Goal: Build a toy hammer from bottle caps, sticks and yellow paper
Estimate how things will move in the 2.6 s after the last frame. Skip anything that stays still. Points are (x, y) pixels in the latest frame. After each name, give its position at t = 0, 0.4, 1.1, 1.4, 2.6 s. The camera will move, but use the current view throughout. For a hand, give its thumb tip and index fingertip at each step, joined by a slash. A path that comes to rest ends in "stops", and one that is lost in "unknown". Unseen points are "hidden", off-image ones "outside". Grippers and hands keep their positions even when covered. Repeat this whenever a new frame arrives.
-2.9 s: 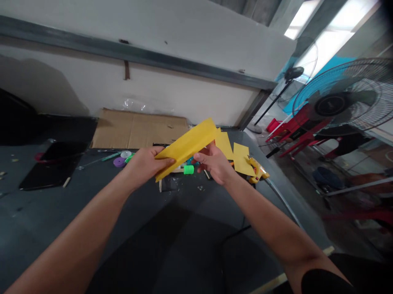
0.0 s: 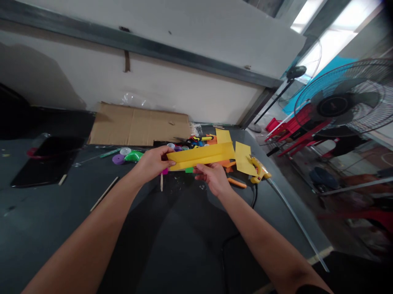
long folded yellow paper strip: (201, 155) (202, 154) (163, 139) (167, 148) (103, 124)
left hand: (175, 163)/(175, 156) (184, 167)/(182, 164) (169, 154)/(167, 150) (169, 159)/(169, 154) (113, 141)/(110, 136)
right hand: (197, 165)/(197, 165) (193, 166)/(194, 169) (192, 172)/(194, 169) (188, 173)/(188, 168) (129, 178)/(129, 180)

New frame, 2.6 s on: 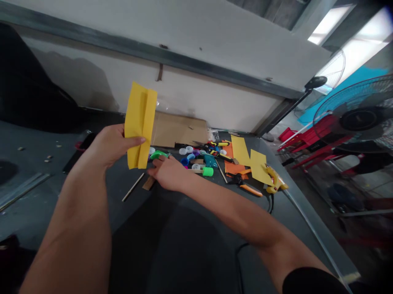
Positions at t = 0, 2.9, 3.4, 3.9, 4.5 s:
long folded yellow paper strip: (141, 125) (171, 125) (171, 130) (171, 134) (178, 136)
small brown cardboard strip: (149, 182) (193, 155) (197, 213) (194, 215) (194, 215)
yellow and black snips: (214, 148) (214, 148) (214, 148) (214, 148) (235, 151)
left hand: (147, 140)/(143, 136) (187, 144)/(183, 140) unknown
right hand: (155, 174)/(154, 176) (195, 161)/(198, 156) (206, 217)/(203, 210) (225, 159)/(220, 142) (234, 161)/(231, 152)

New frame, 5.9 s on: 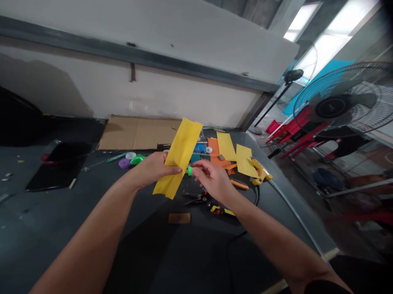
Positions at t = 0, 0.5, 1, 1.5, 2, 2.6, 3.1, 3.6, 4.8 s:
long folded yellow paper strip: (179, 157) (200, 157) (202, 160) (199, 161) (199, 160) (201, 161) (200, 161) (197, 162) (194, 162)
yellow and black snips: (213, 205) (213, 205) (213, 205) (213, 205) (213, 205) (213, 205) (213, 205) (213, 205) (207, 212)
left hand: (183, 171)/(182, 170) (175, 165)/(173, 162) (171, 174)/(171, 166) (172, 176)/(171, 170) (171, 177)/(171, 172) (178, 168)/(174, 158) (178, 170)/(174, 169) (177, 171)/(172, 171) (175, 172)/(171, 171)
right hand: (193, 170)/(191, 169) (202, 161)/(203, 160) (201, 167)/(203, 165) (199, 167)/(200, 167) (199, 167)/(201, 167) (201, 167)/(202, 166) (201, 167)/(202, 166) (202, 168)/(204, 168) (202, 207)/(202, 214)

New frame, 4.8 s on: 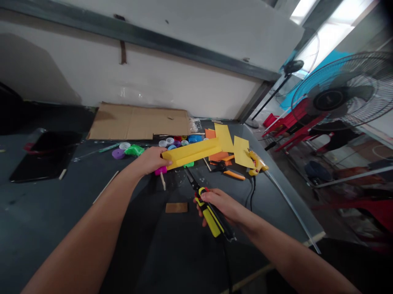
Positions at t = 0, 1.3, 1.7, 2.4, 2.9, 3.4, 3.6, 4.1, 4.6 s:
long folded yellow paper strip: (192, 153) (192, 153) (192, 152) (197, 152) (203, 143) stops
yellow and black snips: (204, 202) (201, 198) (202, 198) (197, 192) (200, 190) stops
left hand: (172, 163)/(167, 162) (171, 164)/(169, 162) (172, 163)/(169, 161) (187, 148)/(181, 149) (188, 151)/(185, 150) (194, 154)/(189, 151) stops
right hand: (199, 197)/(199, 203) (194, 193)/(194, 198) (194, 194)/(195, 198) (192, 197)/(191, 194) (195, 195)/(193, 189) stops

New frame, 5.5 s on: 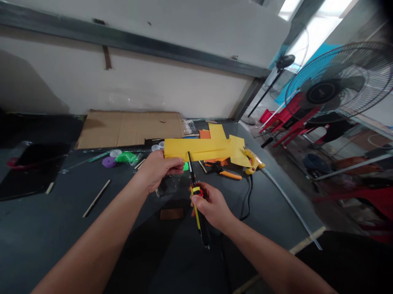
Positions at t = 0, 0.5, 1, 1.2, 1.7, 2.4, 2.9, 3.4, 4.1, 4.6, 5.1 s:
long folded yellow paper strip: (198, 149) (185, 149) (167, 137) (166, 138) (169, 144) (174, 143) (179, 154) (178, 156) (161, 144) (156, 137) (159, 140)
yellow and black snips: (196, 193) (196, 193) (204, 189) (216, 177) (208, 175) (206, 184) (206, 184) (206, 184) (214, 178) (191, 193) (191, 186)
left hand: (186, 161)/(183, 158) (185, 161)/(182, 158) (167, 144)/(166, 144) (164, 145)/(163, 139) (153, 141)/(147, 141) (175, 151)/(176, 146) (185, 160)/(183, 152) (180, 154)/(178, 148) (167, 143)/(163, 139) (164, 139)/(159, 135) (168, 144)/(165, 140)
right hand: (192, 197)/(189, 193) (191, 197)/(190, 193) (201, 193)/(200, 186) (211, 183)/(219, 174) (202, 178)/(215, 169) (186, 149)/(188, 142) (190, 153)/(191, 142) (192, 152)/(197, 142) (214, 189)/(215, 170) (187, 208)/(184, 196) (187, 198)/(182, 189)

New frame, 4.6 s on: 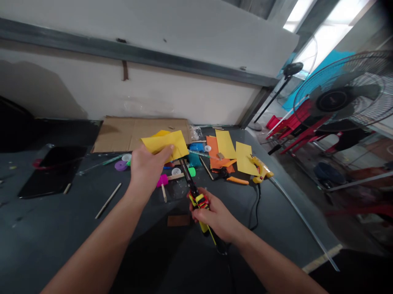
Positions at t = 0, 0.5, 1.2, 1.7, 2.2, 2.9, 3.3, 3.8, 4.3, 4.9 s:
long folded yellow paper strip: (167, 145) (169, 146) (173, 150) (174, 150) (174, 151) (180, 155) (181, 156) (181, 158) (182, 159) (184, 153)
yellow and black snips: (200, 201) (199, 194) (199, 193) (200, 193) (200, 193) (201, 193) (201, 192) stops
left hand: (175, 146)/(170, 142) (178, 151)/(175, 146) (181, 152)/(177, 149) (182, 152)/(178, 149) (184, 152)/(180, 148) (187, 155)/(182, 149) (189, 158)/(185, 152) (192, 161)/(189, 155) (194, 165)/(191, 159) (196, 167)/(191, 159)
right hand: (196, 215)/(192, 203) (195, 205)/(190, 196) (195, 205)/(191, 196) (196, 205)/(192, 196) (197, 205)/(191, 195) (195, 203)/(191, 194) (196, 202)/(192, 193) (195, 201)/(192, 192) (195, 198)/(193, 192) (198, 200)/(197, 195)

